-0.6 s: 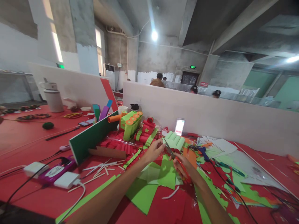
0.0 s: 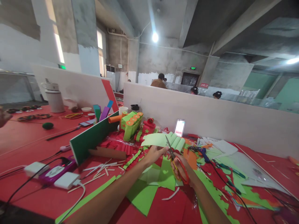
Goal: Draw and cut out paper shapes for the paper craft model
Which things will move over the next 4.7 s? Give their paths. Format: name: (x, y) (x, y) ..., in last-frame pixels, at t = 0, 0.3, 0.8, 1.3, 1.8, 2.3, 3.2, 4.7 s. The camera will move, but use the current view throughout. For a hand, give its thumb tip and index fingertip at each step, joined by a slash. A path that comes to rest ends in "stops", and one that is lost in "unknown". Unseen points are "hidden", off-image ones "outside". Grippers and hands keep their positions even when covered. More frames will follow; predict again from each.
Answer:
pale green paper sheet: (156, 141) (156, 141) (157, 141) (157, 140) (158, 140) (165, 139) (170, 142) (172, 144)
left hand: (169, 147)/(166, 155) (169, 147)/(166, 154) (169, 148)/(166, 154) (169, 148)/(167, 153) (168, 147)/(167, 153) (166, 145)/(165, 147) (165, 142)/(161, 144) (165, 143)/(162, 141)
right hand: (174, 157)/(168, 159) (174, 158)/(168, 159) (175, 158)/(168, 159) (173, 157)/(169, 160) (171, 157)/(168, 158) (170, 157)/(170, 160) (170, 160)/(172, 166) (170, 158)/(169, 164)

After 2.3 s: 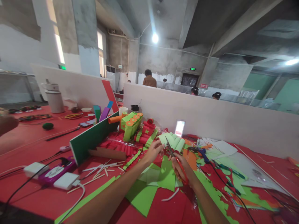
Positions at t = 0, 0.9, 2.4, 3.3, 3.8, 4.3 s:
pale green paper sheet: (164, 139) (170, 143) (172, 145) stops
left hand: (166, 145)/(165, 148) (165, 143)/(161, 145) (165, 144)/(162, 142) stops
right hand: (170, 158)/(169, 160) (170, 161)/(172, 166) (170, 159)/(169, 164) stops

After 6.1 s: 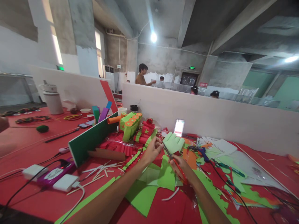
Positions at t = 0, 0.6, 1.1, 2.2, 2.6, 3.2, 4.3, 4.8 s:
pale green paper sheet: (172, 145) (172, 145) (169, 145) (166, 148) stops

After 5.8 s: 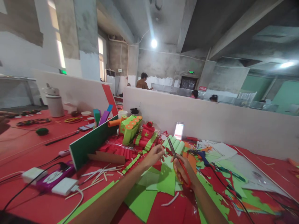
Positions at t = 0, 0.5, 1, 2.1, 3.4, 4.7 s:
red-handled scissors: (176, 157) (179, 157) (180, 157) (180, 157) (171, 160) (170, 160)
left hand: (167, 151)/(164, 153) (173, 161)/(171, 160) (171, 159)/(169, 161) (171, 159)/(168, 160) (165, 148)/(163, 151) (165, 148)/(163, 150)
right hand: (173, 158)/(172, 163) (170, 161)/(174, 157) (172, 159)/(175, 157) (172, 158)/(175, 156) (168, 162)/(166, 163) (168, 162)/(166, 163)

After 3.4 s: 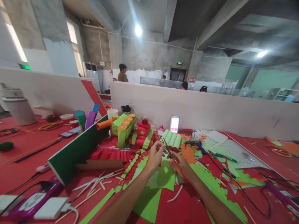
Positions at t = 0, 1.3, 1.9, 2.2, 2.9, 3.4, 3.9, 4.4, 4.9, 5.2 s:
left hand: (165, 145)/(163, 148) (165, 145)/(163, 148) (165, 145)/(163, 148) (164, 146)/(163, 148) (164, 147)/(163, 148) (164, 147)/(163, 148) (166, 147)/(163, 150) (166, 146)/(164, 151) (166, 146)/(164, 151) (168, 148)/(167, 154)

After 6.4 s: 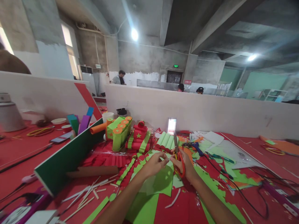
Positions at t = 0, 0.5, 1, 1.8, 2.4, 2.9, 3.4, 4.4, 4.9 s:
red-handled scissors: (177, 153) (169, 156) (168, 158) stops
pale green paper sheet: (168, 159) (162, 158) stops
left hand: (170, 160)/(167, 163) (161, 147)/(160, 151) stops
right hand: (170, 158)/(172, 153) (167, 160)/(166, 161) (166, 161)/(165, 165) (166, 161)/(165, 164) unknown

